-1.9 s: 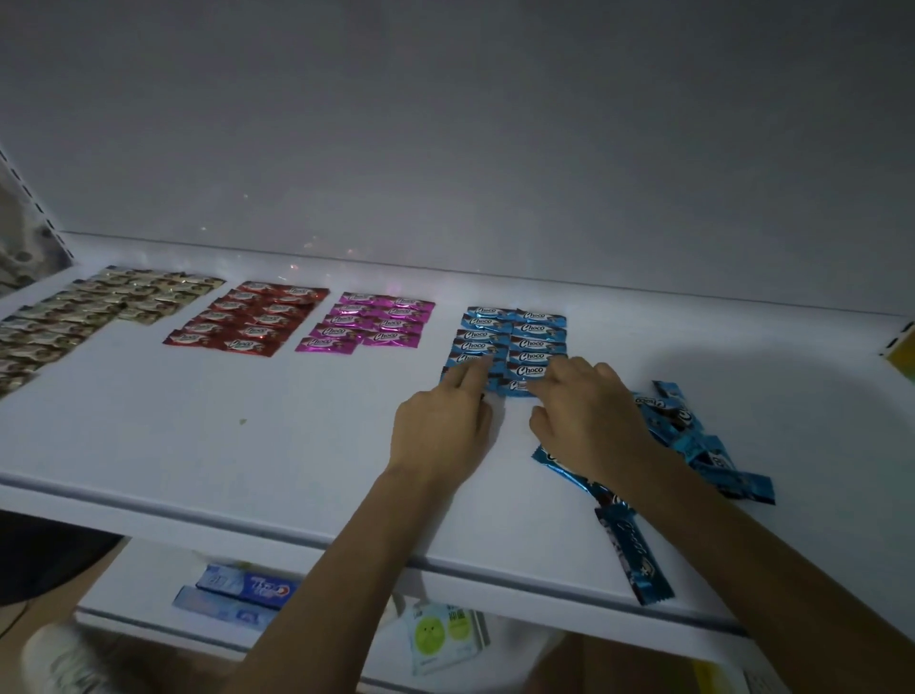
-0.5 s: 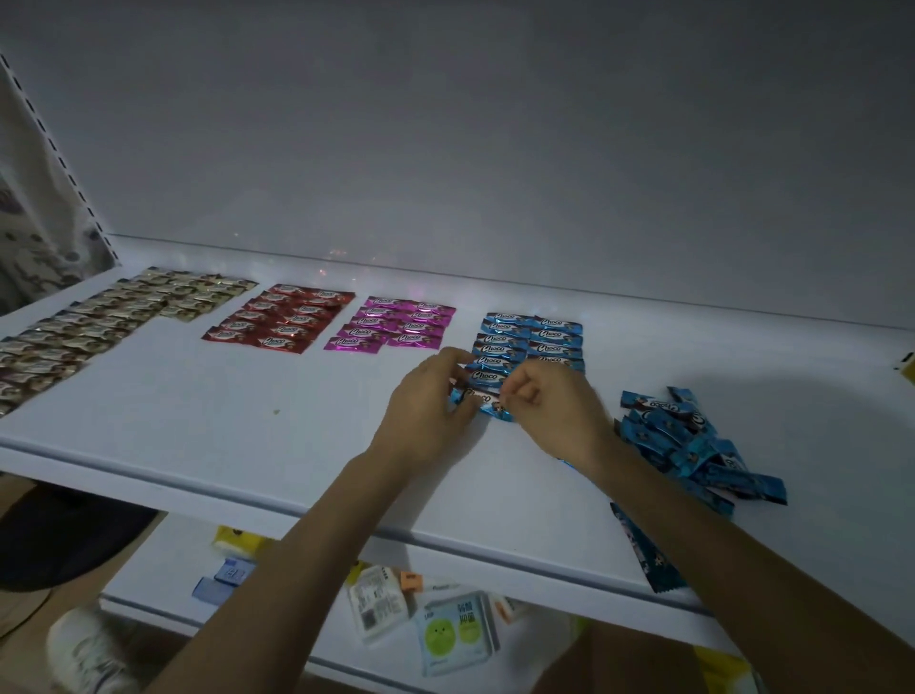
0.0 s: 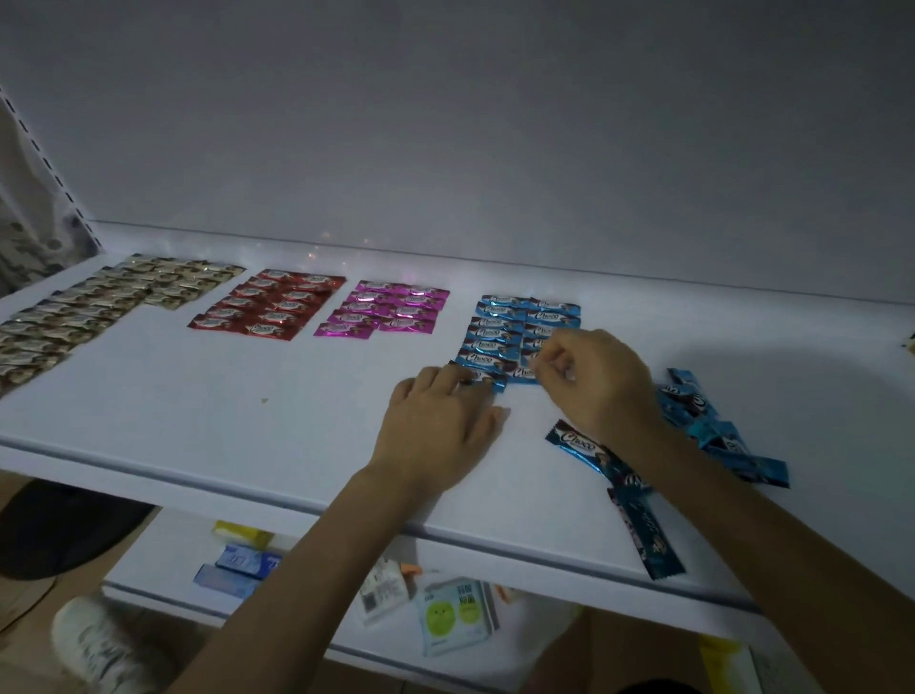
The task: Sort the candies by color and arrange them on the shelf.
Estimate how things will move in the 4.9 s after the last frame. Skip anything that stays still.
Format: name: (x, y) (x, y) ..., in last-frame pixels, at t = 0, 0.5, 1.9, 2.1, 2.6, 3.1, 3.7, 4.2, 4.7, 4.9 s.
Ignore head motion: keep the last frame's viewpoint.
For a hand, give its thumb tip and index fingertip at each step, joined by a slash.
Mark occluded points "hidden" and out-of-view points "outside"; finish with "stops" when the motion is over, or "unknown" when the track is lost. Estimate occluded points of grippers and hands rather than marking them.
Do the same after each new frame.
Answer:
small bunch of blue candy packets: (618, 479) (644, 477) (638, 394) (639, 395) (577, 331) (504, 359) (459, 384) (463, 388) stops
blue Choco candy packet: hidden hidden hidden hidden hidden hidden (552, 415) (544, 410) (541, 400) (540, 401)
left hand: (502, 408)/(490, 386) (671, 524)/(606, 385) (586, 380)/(594, 364) (585, 349)/(587, 342) (540, 323)/(558, 317) (478, 310)/(488, 325) (441, 344)/(446, 365) (439, 345)/(444, 364) (441, 347)/(447, 364) (446, 353)/(456, 353)
right hand: (530, 353)/(538, 361) (613, 398)/(607, 379) (607, 396)/(615, 348) (581, 363)/(589, 336) (567, 285)/(546, 295) (516, 337)/(511, 344) (565, 372)/(574, 380) (553, 421)/(537, 415) (549, 401)/(537, 391) (547, 409)/(538, 406)

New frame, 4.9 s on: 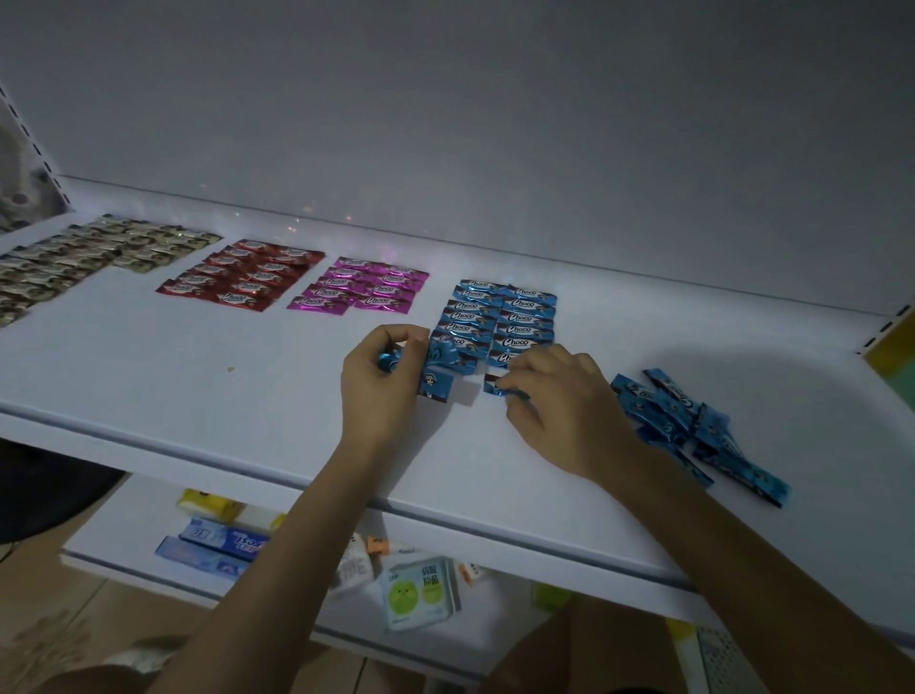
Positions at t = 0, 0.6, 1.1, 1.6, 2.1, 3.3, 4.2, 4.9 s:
small bunch of blue candy packets: (427, 365) (443, 427) (436, 375) (400, 388) (423, 421) (383, 386) (421, 373) (399, 346)
blue Choco candy packet: (508, 385) (492, 371) hidden hidden hidden hidden hidden hidden
blue Choco candy packet: hidden hidden hidden (432, 353) (458, 365) (435, 365) hidden hidden
left hand: (416, 331)/(426, 332) (463, 380)/(460, 357) (450, 342)/(450, 315) (410, 339)/(419, 379) (450, 387)/(452, 396) (376, 335)/(392, 330) (403, 348)/(427, 372) (390, 356)/(412, 366)
right hand: (513, 393)/(506, 390) (523, 388)/(503, 379) (466, 361)/(459, 349) (467, 356)/(447, 343) (478, 336)/(472, 329) (429, 370)/(421, 368) (475, 363)/(470, 353) (459, 392)/(457, 366)

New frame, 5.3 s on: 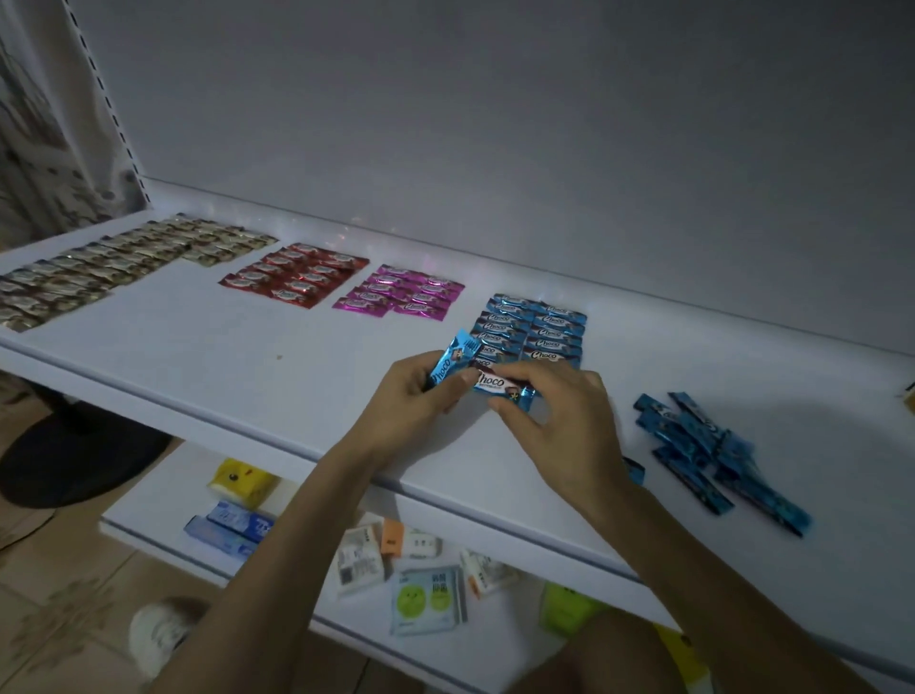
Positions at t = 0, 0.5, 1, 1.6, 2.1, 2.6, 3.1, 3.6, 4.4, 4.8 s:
small bunch of blue candy packets: (452, 359) (460, 370) (437, 390) hidden hidden hidden hidden hidden hidden hidden
blue Choco candy packet: (502, 385) (537, 400) hidden hidden hidden hidden hidden hidden hidden (543, 406)
blue Choco candy packet: hidden hidden hidden hidden (385, 396) (521, 372) (540, 414) (541, 416) (546, 427) (546, 427)
large bunch of blue candy packets: (701, 448) (701, 448) (701, 448) (701, 448) (701, 448) (701, 448) (701, 448) (701, 448) (720, 453) (692, 462)
blue Choco candy packet: (633, 471) (633, 471) (633, 471) (633, 471) (633, 471) hidden hidden hidden (623, 452) hidden
left hand: (470, 364)/(478, 378) (468, 378)/(479, 393) (477, 400)/(489, 351) (412, 335)/(437, 334) (318, 316)/(414, 301) (523, 372)/(528, 365) (508, 402)/(513, 427) (509, 447)/(498, 418) (550, 442)/(546, 411) (756, 537)/(720, 401)
right hand: (493, 399)/(496, 365) (533, 408)/(538, 390) (498, 380)/(497, 376) (469, 409)/(481, 388) (450, 379)/(460, 365) (527, 373)/(515, 370) (541, 435)/(544, 387) (529, 422)/(536, 396) (604, 450)/(616, 406) (730, 437)/(714, 413)

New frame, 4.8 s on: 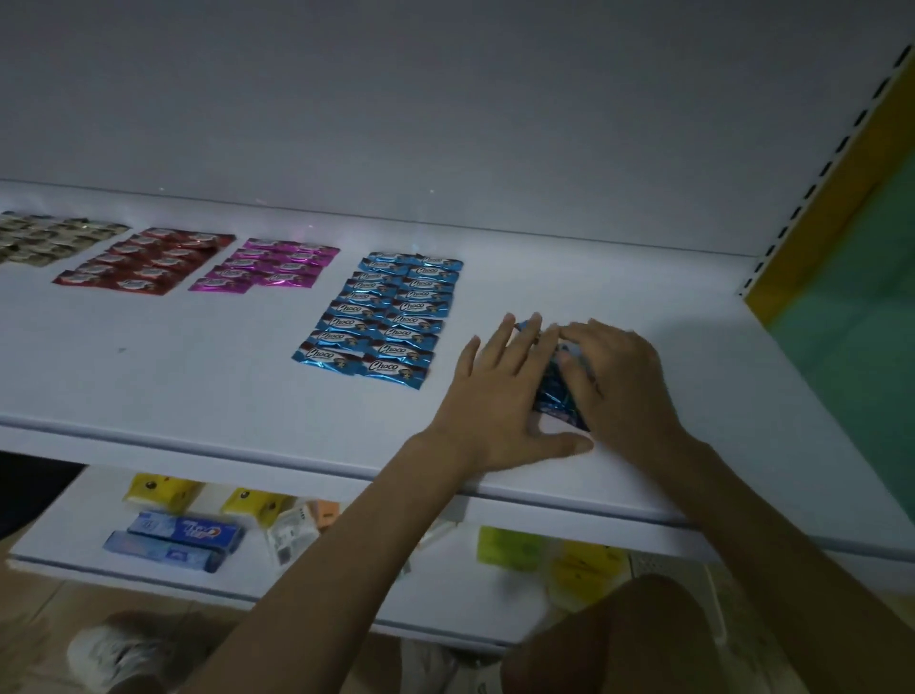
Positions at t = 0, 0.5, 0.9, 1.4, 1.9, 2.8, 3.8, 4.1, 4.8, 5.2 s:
large bunch of blue candy packets: (558, 384) (554, 376) (548, 377) (529, 366) (509, 358) (238, 369) (249, 368) (235, 371) (225, 382) (234, 379)
blue Choco candy packet: hidden hidden hidden (550, 328) (550, 311) (299, 379) (291, 383) (281, 396) (278, 387) (297, 389)
blue Choco candy packet: hidden hidden hidden (607, 380) (611, 387) (619, 400) stops
left hand: (586, 437)/(555, 321) (577, 389)/(574, 352) (572, 373)/(571, 359) (549, 343)/(550, 351) (533, 334)/(541, 337) (205, 340)/(225, 353) (209, 335)/(237, 351) (195, 340)/(229, 352) (185, 340)/(218, 350) (193, 334)/(228, 349)
right hand: (561, 352)/(558, 334) (591, 372)/(574, 363) (595, 352)/(573, 341) (585, 379)/(588, 367) (555, 307)/(548, 327) (297, 362)/(307, 359) (302, 367)/(298, 358) (273, 394)/(274, 386) (312, 400)/(308, 400) (304, 400)/(317, 383)

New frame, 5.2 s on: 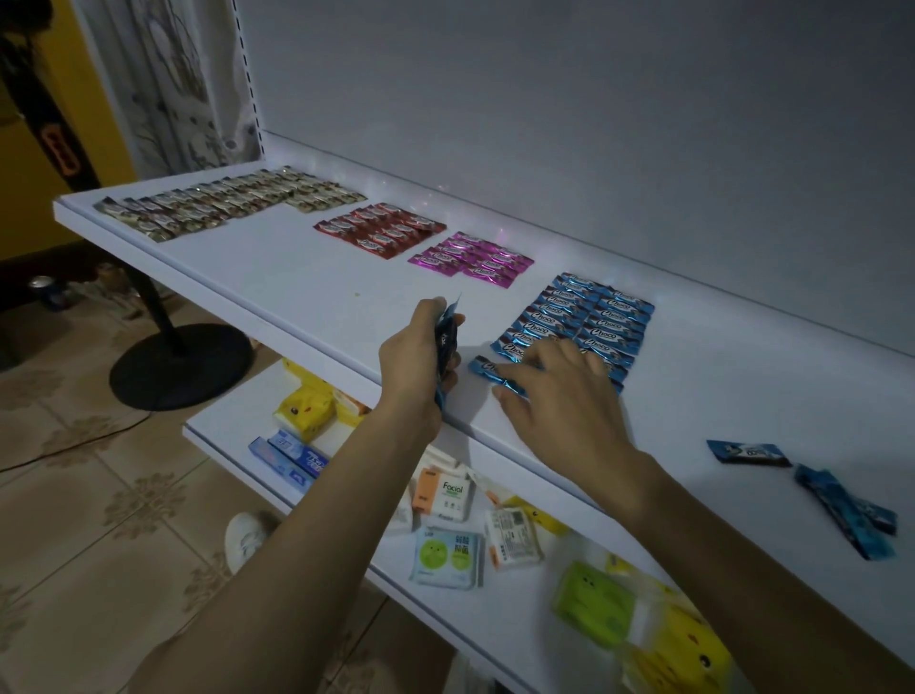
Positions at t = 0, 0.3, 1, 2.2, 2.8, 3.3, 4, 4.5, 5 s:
large bunch of blue candy packets: (445, 348) (495, 346) (582, 353) (530, 357) (530, 360) (547, 341) (484, 382) (449, 396) (425, 373)
blue Choco candy packet: hidden hidden hidden hidden hidden hidden (549, 343) (523, 366) (470, 392)
left hand: (442, 300)/(465, 321) (482, 307)/(486, 347) (561, 318)/(572, 352) (509, 308)/(513, 353) (509, 307)/(514, 350) (524, 308)/(532, 351) (514, 333)/(528, 358) (492, 345)/(481, 379) (435, 324)/(459, 344)
right hand: (504, 388)/(510, 376) (525, 344)/(503, 342) (584, 390)/(588, 368) (564, 384)/(558, 385) (577, 432)/(556, 397) (534, 369)/(534, 355) (547, 350)/(553, 319) (526, 364)/(503, 331) (486, 412)/(488, 405)

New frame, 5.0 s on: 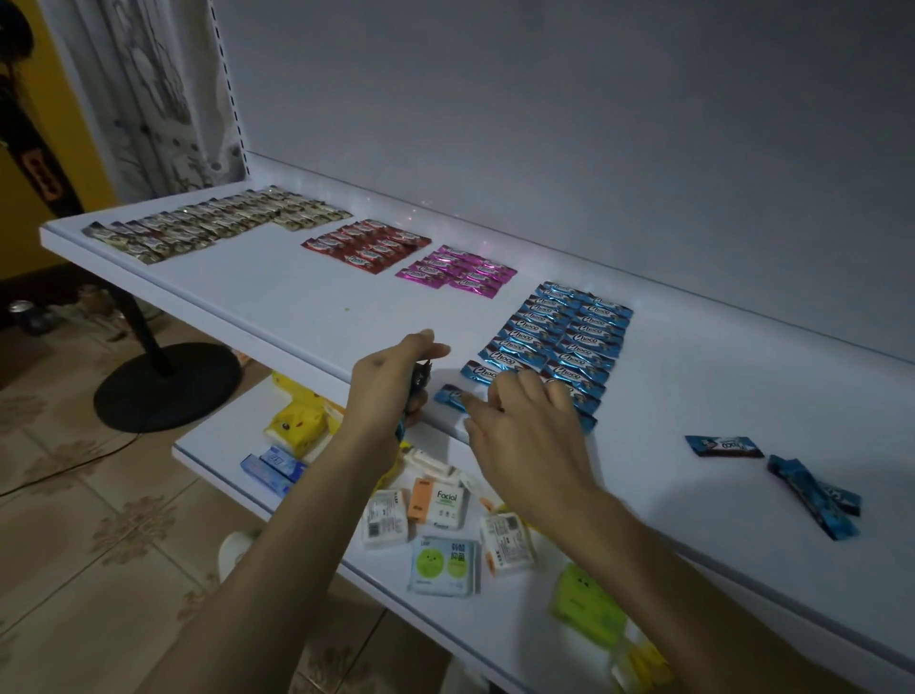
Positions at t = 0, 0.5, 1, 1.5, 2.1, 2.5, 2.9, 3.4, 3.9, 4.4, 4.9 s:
large bunch of blue candy packets: (417, 382) (425, 377) (495, 381) (532, 387) (524, 416) (484, 411) (487, 415) (480, 407) (509, 407) (488, 383) (706, 458)
blue Choco candy packet: (460, 399) (475, 383) hidden hidden hidden hidden hidden hidden hidden hidden (503, 391)
blue Choco candy packet: hidden hidden hidden (585, 382) (586, 373) (547, 433) (546, 430) (548, 416) stops
blue Choco candy packet: hidden hidden hidden hidden hidden hidden hidden hidden hidden (574, 404) (703, 433)
left hand: (425, 335)/(449, 353) (431, 326)/(455, 343) (491, 321)/(514, 339) (540, 315)/(559, 354) (562, 383)/(570, 398) (499, 395)/(499, 375) (499, 399)/(506, 375) (493, 396)/(495, 372) (526, 361)/(538, 366) (503, 336)/(520, 370) (692, 375)/(731, 401)
right hand: (476, 417)/(478, 411) (498, 396)/(493, 375) (520, 411)/(511, 383) (609, 373)/(588, 385) (599, 364)/(591, 357) (539, 416)/(529, 413) (583, 451)/(555, 438) (572, 450)/(539, 437) (567, 401)/(566, 402) (597, 387)/(590, 405) (713, 412)/(713, 411)

